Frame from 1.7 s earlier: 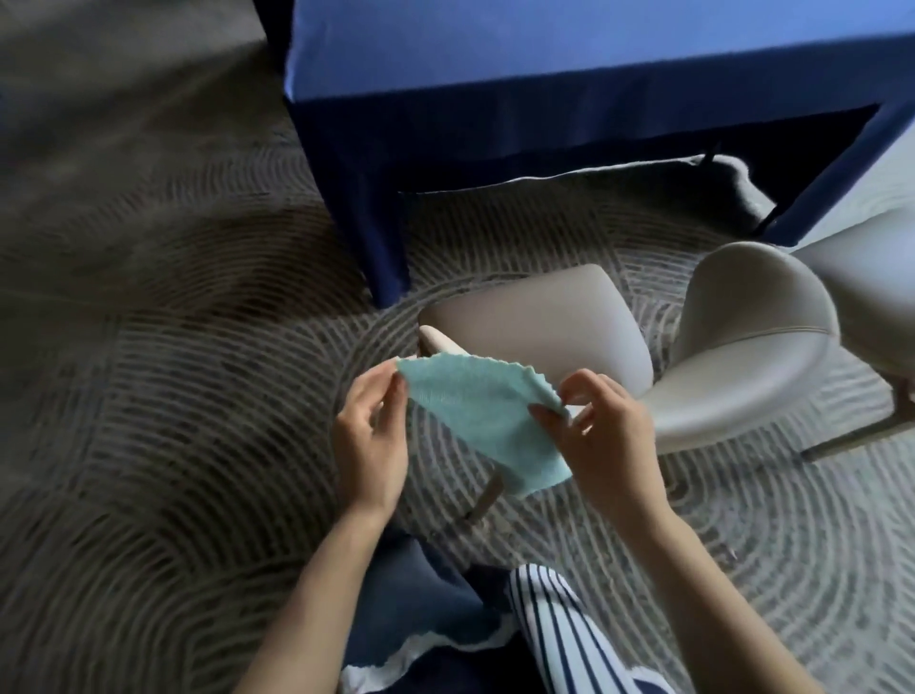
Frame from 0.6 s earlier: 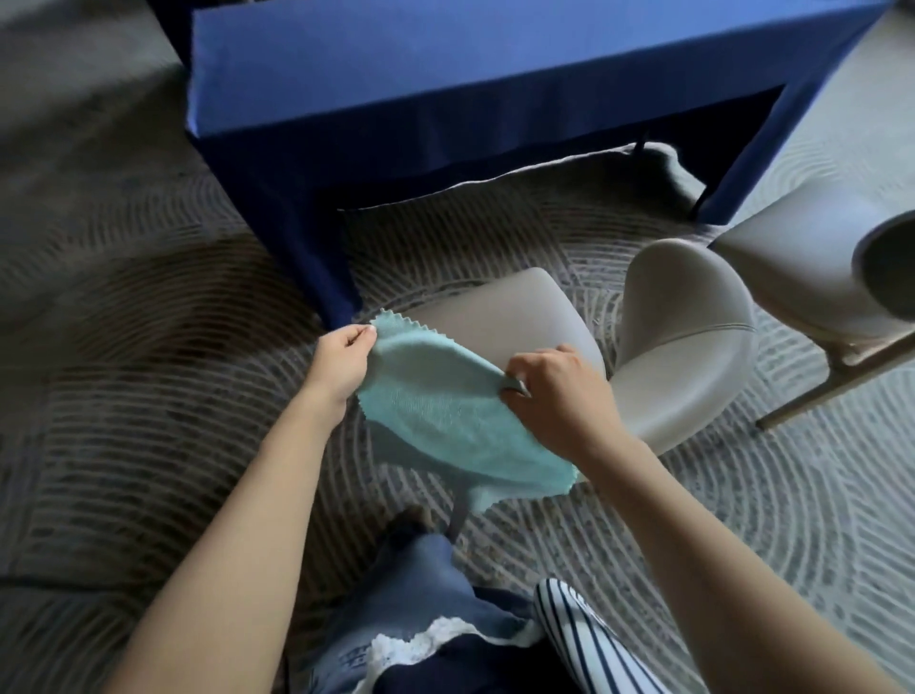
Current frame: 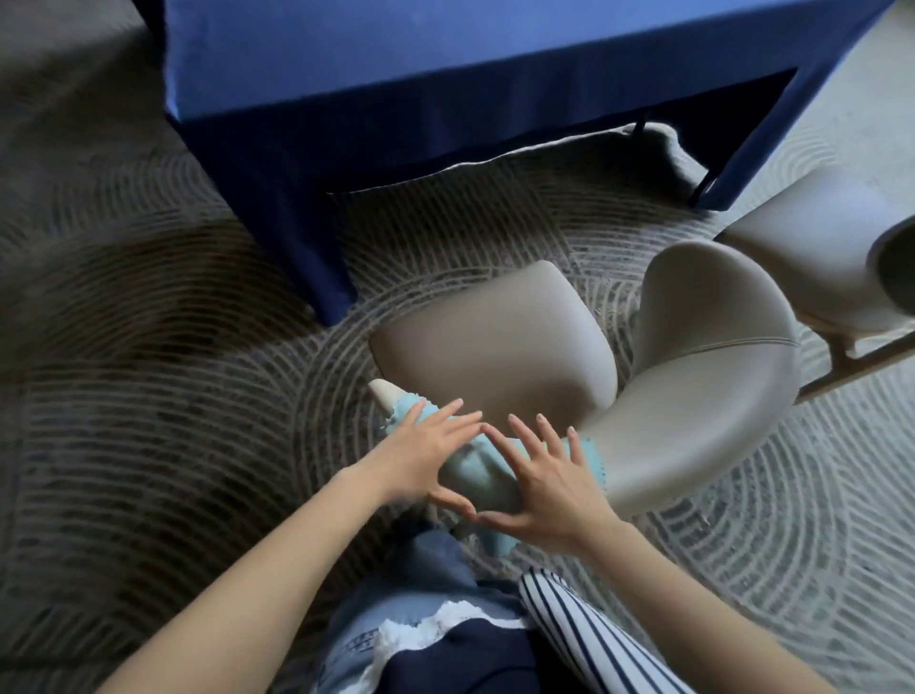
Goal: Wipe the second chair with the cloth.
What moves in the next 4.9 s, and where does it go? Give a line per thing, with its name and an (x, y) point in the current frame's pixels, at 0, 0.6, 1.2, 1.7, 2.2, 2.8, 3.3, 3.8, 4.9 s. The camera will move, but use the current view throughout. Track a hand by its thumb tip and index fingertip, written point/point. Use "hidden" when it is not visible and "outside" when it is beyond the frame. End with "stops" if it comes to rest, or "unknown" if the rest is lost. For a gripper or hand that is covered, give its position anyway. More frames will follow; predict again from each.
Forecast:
light blue cleaning cloth: (489, 467) (462, 451) (404, 410) (424, 416) (474, 450) (514, 471) (504, 454) (536, 461) (735, 361)
left hand: (477, 511)/(484, 420) (436, 448)/(453, 425) (376, 419)/(421, 361) (410, 423)/(428, 393) (463, 463)/(472, 429) (515, 479)/(511, 445) (503, 517)/(511, 461) (546, 518)/(548, 475) (764, 374)/(730, 359)
right hand: (481, 514)/(484, 419) (450, 493)/(469, 458) (388, 414)/(412, 383) (425, 436)/(424, 412) (482, 496)/(482, 463) (526, 503)/(526, 473) (536, 502)/(532, 472) (595, 501)/(565, 464) (773, 356)/(741, 337)

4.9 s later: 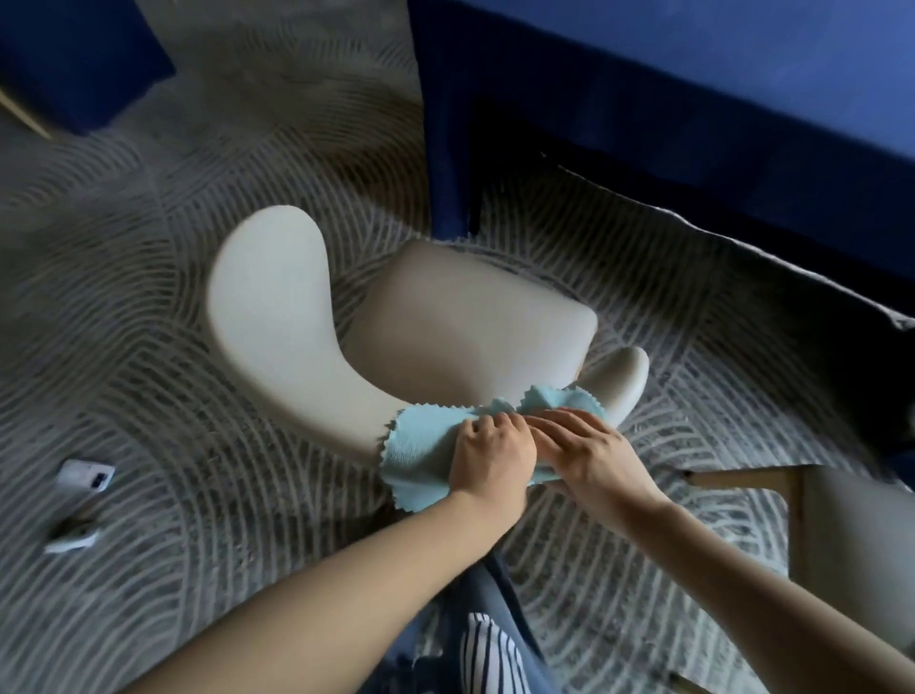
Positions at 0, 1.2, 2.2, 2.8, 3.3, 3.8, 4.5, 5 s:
light blue cleaning cloth: (489, 441) (547, 413) (373, 414) (274, 343) (264, 294) (270, 259) (270, 250) (237, 279)
left hand: (503, 483)/(493, 439) (561, 438)/(559, 396) (327, 462)/(345, 425) (244, 317)/(265, 332) (232, 273)/(255, 291) (259, 219)/(289, 228) (259, 235)/(297, 199) (225, 299)/(244, 226)
right hand: (527, 478)/(514, 426) (557, 437)/(559, 414) (332, 464)/(360, 423) (247, 392)/(262, 361) (216, 349)/(229, 318) (245, 252)/(285, 232) (240, 248)/(291, 210) (224, 288)/(236, 228)

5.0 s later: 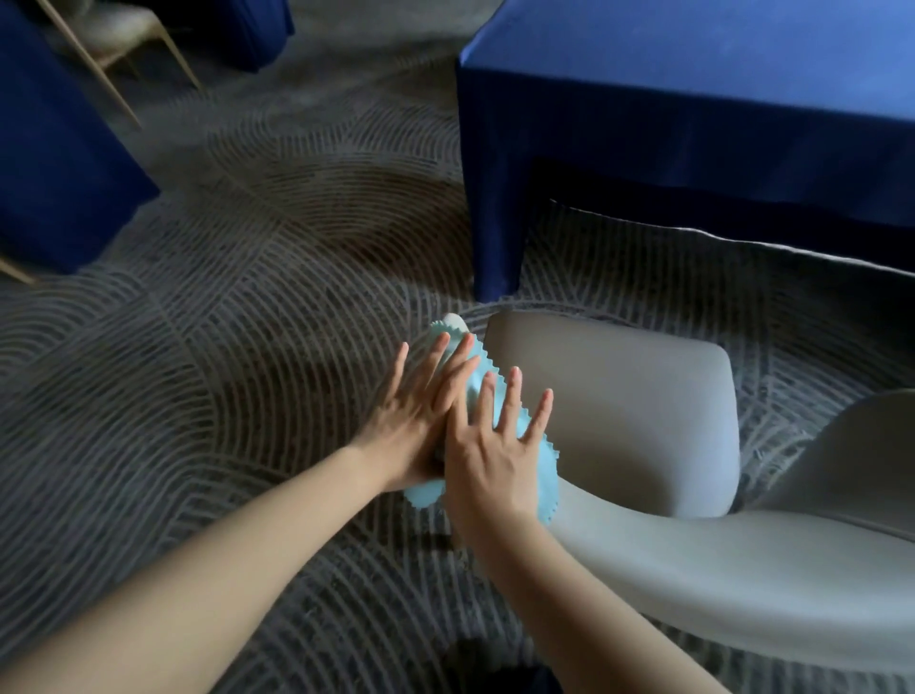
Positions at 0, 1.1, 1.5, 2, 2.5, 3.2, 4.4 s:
light blue cleaning cloth: (479, 422) (742, 571) (856, 574) (912, 527) (903, 471) outside (623, 544)
left hand: (464, 450)/(470, 355) (773, 576)/(769, 570) outside/(906, 576) outside outside/(906, 410) outside (589, 517)/(587, 518)
right hand: (464, 437)/(469, 361) (773, 608)/(776, 574) outside outside outside outside (593, 612)/(603, 563)

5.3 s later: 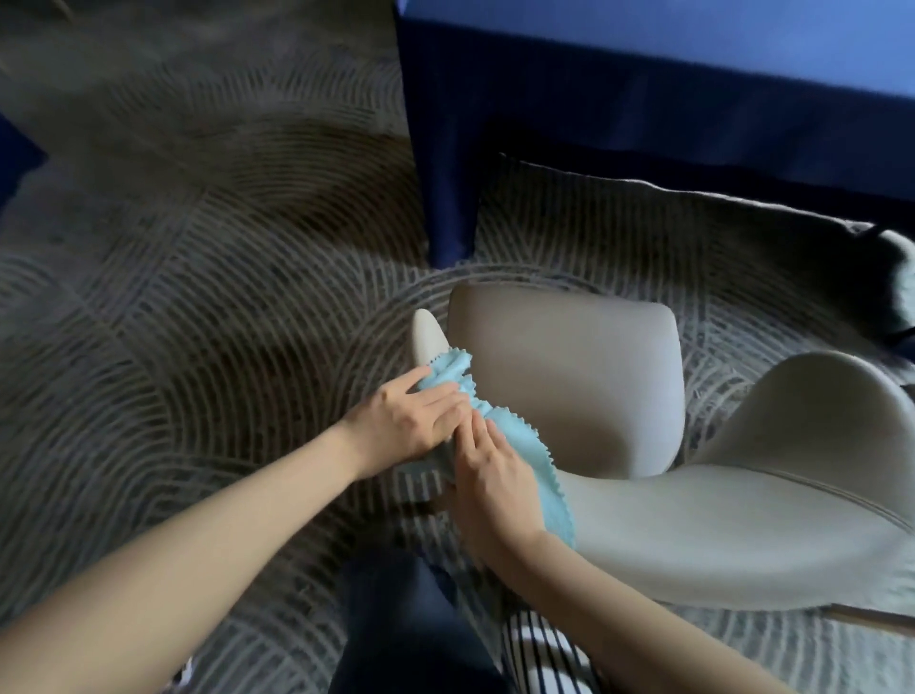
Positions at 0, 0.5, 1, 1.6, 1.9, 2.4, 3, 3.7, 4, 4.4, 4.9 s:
light blue cleaning cloth: (489, 436) (433, 400) (520, 329) (471, 400) (447, 330) (463, 348) (601, 490) (620, 503) (570, 502) (572, 513) (696, 540)
left hand: (452, 396)/(455, 409) (409, 366)/(453, 334) (478, 264)/(500, 256) (407, 301)/(461, 356) (397, 307)/(462, 335) (452, 351)/(462, 302) (472, 375)/(456, 393) (514, 393)/(499, 418) (514, 394)/(499, 416) (519, 395)/(497, 416) (652, 475)/(616, 483)
right hand: (462, 486)/(463, 425) (429, 383)/(439, 354) (547, 313)/(536, 276) (420, 380)/(449, 356) (437, 336)/(433, 333) (466, 380)/(463, 398) (599, 517)/(586, 537) (571, 496)/(574, 481) (510, 506)/(526, 467) (510, 517)/(523, 477) (694, 617)/(681, 579)

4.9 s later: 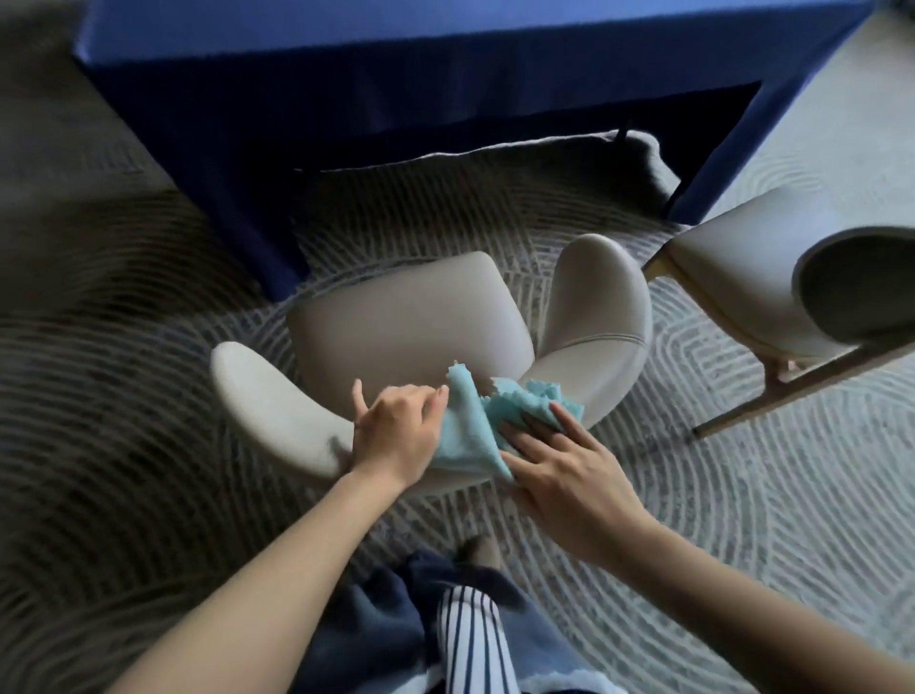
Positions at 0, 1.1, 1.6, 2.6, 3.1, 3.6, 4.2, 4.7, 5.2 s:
light blue cleaning cloth: (496, 421) (559, 370) (526, 427) (586, 282) (579, 263) (610, 301) (564, 399) (462, 442) (473, 426)
left hand: (441, 388)/(436, 410) (485, 391)/(470, 375) (476, 401)/(472, 374) (611, 331)/(568, 332) (620, 340)/(567, 339) (610, 347)/(589, 351) (524, 412)/(528, 412) (462, 446)/(451, 432) (464, 337)/(466, 350)
right hand: (509, 478)/(500, 456) (540, 386)/(541, 376) (475, 480)/(475, 437) (603, 288)/(599, 299) (589, 262)/(583, 262) (624, 333)/(611, 330) (536, 451)/(543, 401) (403, 509)/(393, 512) (461, 506)/(445, 477)

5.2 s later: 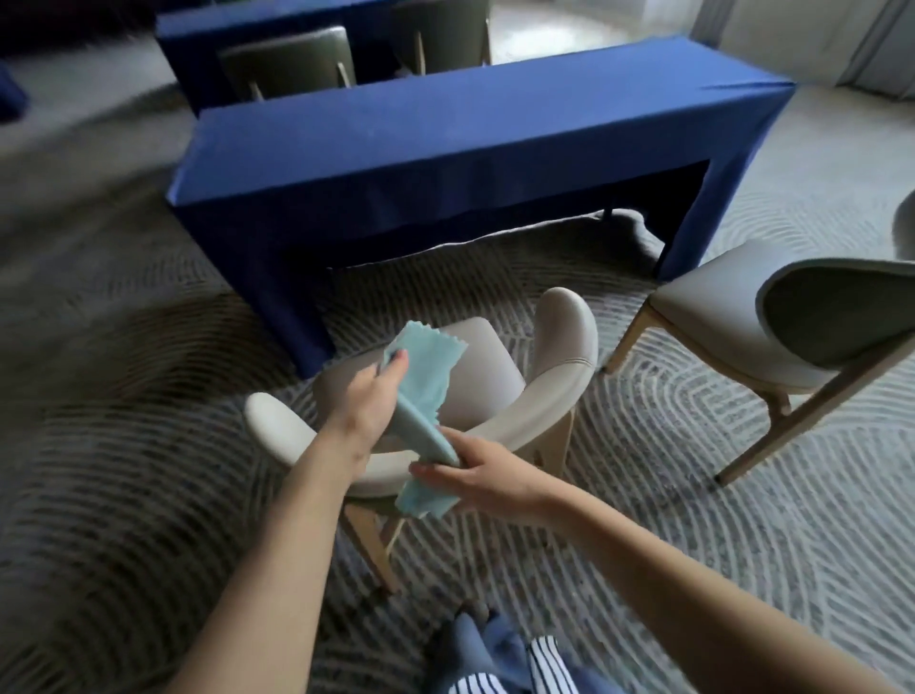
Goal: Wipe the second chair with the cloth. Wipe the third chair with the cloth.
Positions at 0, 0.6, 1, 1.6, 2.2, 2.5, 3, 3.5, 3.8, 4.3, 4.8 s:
light blue cleaning cloth: (422, 412) outside outside outside outside outside outside outside outside (846, 286) (859, 285)
left hand: (410, 347)/(421, 363) (900, 324)/(914, 352) outside outside outside outside (911, 261)/(895, 242) outside (913, 318)/(894, 287) (790, 286)/(802, 269) (826, 292)/(827, 275)
right hand: (409, 465)/(400, 449) outside outside outside outside outside outside outside (907, 303)/(890, 280) (828, 280)/(811, 263) (854, 289)/(832, 273)

